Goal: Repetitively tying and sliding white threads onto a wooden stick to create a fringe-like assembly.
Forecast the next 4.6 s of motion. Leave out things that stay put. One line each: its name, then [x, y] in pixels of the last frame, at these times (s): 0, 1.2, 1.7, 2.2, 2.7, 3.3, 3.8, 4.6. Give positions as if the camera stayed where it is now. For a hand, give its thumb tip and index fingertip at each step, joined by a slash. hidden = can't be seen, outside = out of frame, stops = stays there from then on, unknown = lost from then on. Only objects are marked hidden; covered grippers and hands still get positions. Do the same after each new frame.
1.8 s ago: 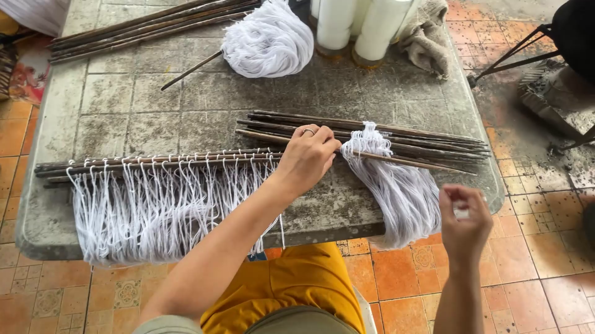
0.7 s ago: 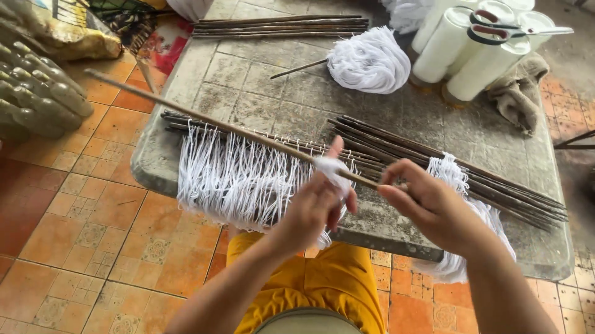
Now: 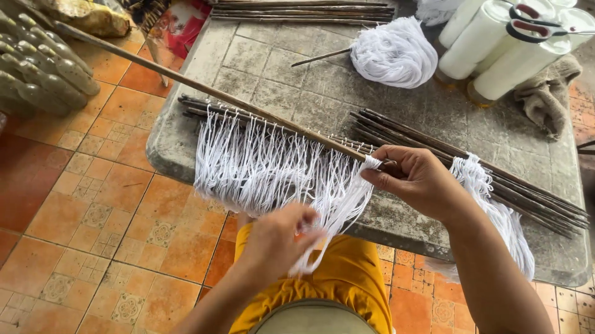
wooden stick with white thread loops: [232, 100] [311, 150] [258, 129] [289, 132] [296, 135] [305, 145] [303, 148] [314, 162]
left hand: [320, 233]/[315, 221] [189, 131]/[191, 129] [369, 212]/[368, 187] [283, 158]/[296, 162] [303, 164]/[294, 150] [265, 153]/[264, 146] [281, 164]/[264, 140] [306, 178]/[306, 167]
right hand: [364, 176]/[370, 180] [411, 205]/[407, 203] [375, 194]/[372, 195] [390, 195]/[385, 193] [392, 194]/[388, 194] [399, 199]/[392, 195] [402, 199]/[395, 194] [413, 205]/[408, 206]

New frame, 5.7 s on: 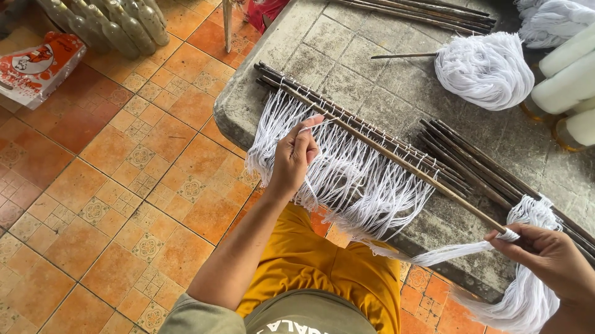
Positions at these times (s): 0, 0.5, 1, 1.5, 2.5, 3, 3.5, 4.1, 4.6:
wooden stick with white thread loops: [398, 161] [364, 130] [350, 114] [350, 110] [360, 127] [360, 144] [340, 137] [365, 143] [346, 122]
left hand: [307, 132]/[320, 118] [406, 205]/[410, 197] [434, 217]/[438, 211] [426, 205]/[428, 216] [374, 165]/[388, 172] [285, 119]/[291, 112] [420, 211]/[421, 191] [312, 127]/[324, 132] [423, 212]/[426, 188]
right hand: [497, 244]/[487, 239] [464, 222]/[462, 218] [448, 209]/[450, 210] [439, 209]/[433, 197] [441, 215]/[439, 211] [446, 227]/[442, 220] [434, 222]/[428, 214] [457, 223]/[454, 220] [450, 215]/[446, 209]

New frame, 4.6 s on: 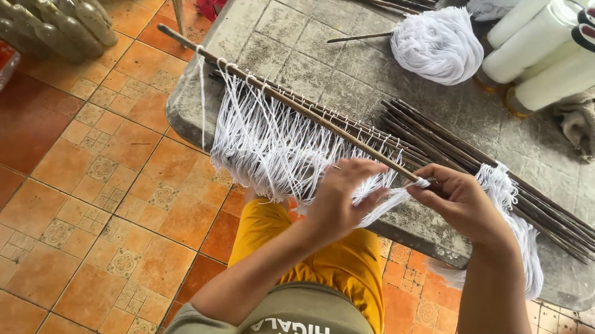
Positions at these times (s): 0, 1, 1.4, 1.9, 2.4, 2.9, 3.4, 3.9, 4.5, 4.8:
wooden stick with white thread loops: [302, 110] [322, 124] [314, 129] [320, 124] [321, 116] [302, 113] [318, 120] [317, 121] [324, 108] [309, 105]
left hand: [385, 193]/[385, 169] [263, 123]/[262, 118] [289, 130]/[291, 110] [303, 135]/[299, 120] [291, 130]/[290, 126] [380, 187]/[385, 187] [287, 130]/[298, 126] [316, 146]/[310, 128] [343, 167]/[343, 159] [400, 198]/[399, 193]
right hand: [411, 192]/[408, 187] [416, 196]/[416, 198] [415, 199]/[412, 200] [416, 195]/[414, 196] [419, 195]/[421, 189] [406, 190]/[403, 186] [411, 194]/[411, 194] [413, 192]/[414, 191] [415, 188]/[416, 183] [410, 192]/[409, 174]

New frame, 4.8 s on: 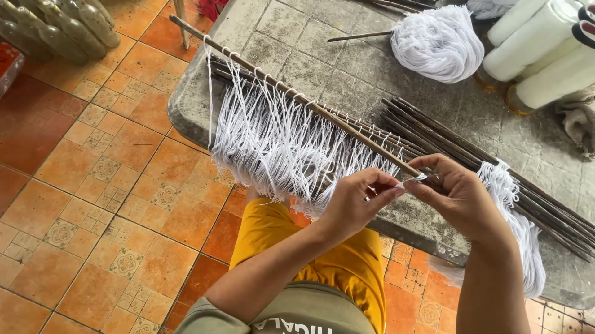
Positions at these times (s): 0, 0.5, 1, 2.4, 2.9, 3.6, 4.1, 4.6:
wooden stick with white thread loops: [307, 103] [307, 121] [302, 122] [309, 117] [295, 115] [307, 116] [291, 114] [295, 119]
left hand: [398, 195]/[397, 190] [357, 162]/[357, 162] [381, 188]/[378, 184] [315, 150]/[320, 134] [364, 193]/[365, 185] [325, 156]/[328, 156] [382, 197]/[386, 184] [356, 179]/[361, 177]
right hand: [408, 189]/[407, 171] [403, 191]/[407, 191] [398, 191]/[402, 195] [408, 190]/[411, 193] [397, 189]/[394, 187] [400, 189]/[403, 188] [393, 189]/[396, 189] [394, 191]/[395, 189]

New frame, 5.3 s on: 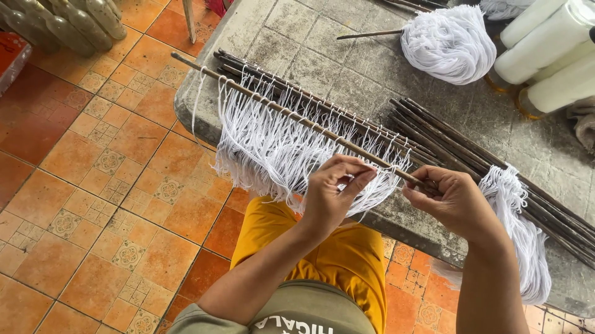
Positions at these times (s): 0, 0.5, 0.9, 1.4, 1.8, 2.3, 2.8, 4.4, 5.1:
wooden stick with white thread loops: [307, 122] [316, 114] [307, 116] [308, 121] [301, 123] [308, 122] [306, 116] [384, 165] hidden
left hand: [369, 178]/[369, 175] [342, 168]/[337, 165] [380, 186]/[379, 158] [383, 201]/[374, 164] [379, 198]/[371, 159] [354, 180]/[328, 142] [344, 168]/[326, 133] [236, 193]/[207, 150] [236, 192]/[226, 152]
right hand: [403, 194]/[404, 195] [414, 191]/[415, 191] [415, 179]/[411, 181] [426, 178]/[399, 163] [424, 179]/[411, 188] [427, 174]/[411, 182] [428, 173]/[407, 184] [513, 249]/[523, 251] unknown

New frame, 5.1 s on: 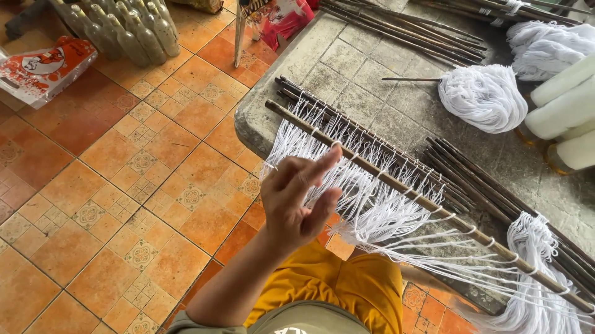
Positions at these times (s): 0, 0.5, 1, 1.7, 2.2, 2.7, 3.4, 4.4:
wooden stick with white thread loops: hidden hidden [408, 145] [387, 151] [384, 149] [340, 202] [401, 160] [389, 213]
left hand: [336, 190]/[337, 156] [376, 195]/[378, 190] [286, 277]/[287, 265] [350, 176]/[335, 125] [360, 171]/[356, 137] [356, 204]/[384, 191] [370, 147]/[388, 142] [355, 203]/[383, 188]

